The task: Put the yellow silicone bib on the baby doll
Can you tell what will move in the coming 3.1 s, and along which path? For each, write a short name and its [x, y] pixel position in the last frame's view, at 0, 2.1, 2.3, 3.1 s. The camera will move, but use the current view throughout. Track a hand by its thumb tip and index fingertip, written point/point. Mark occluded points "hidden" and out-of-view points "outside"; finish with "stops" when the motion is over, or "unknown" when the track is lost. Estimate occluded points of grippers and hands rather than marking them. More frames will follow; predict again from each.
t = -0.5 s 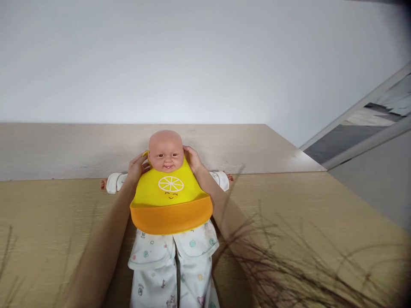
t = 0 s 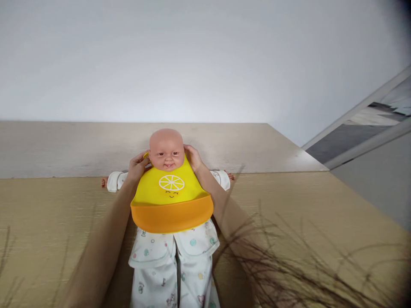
left hand: [153, 156]/[153, 153] [153, 155]/[150, 161] [152, 159]/[146, 166] [154, 159]/[150, 157]

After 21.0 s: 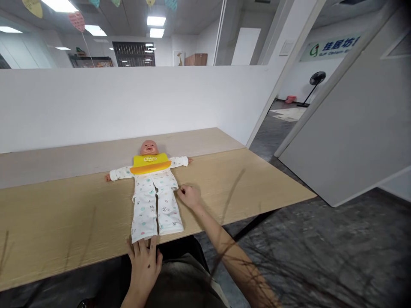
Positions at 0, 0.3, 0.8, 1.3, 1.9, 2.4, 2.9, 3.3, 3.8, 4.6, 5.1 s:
left hand: [154, 249]/[154, 235] [155, 248]/[156, 235] [154, 244]/[154, 234] [158, 240]/[155, 237] [158, 239]/[155, 240] unknown

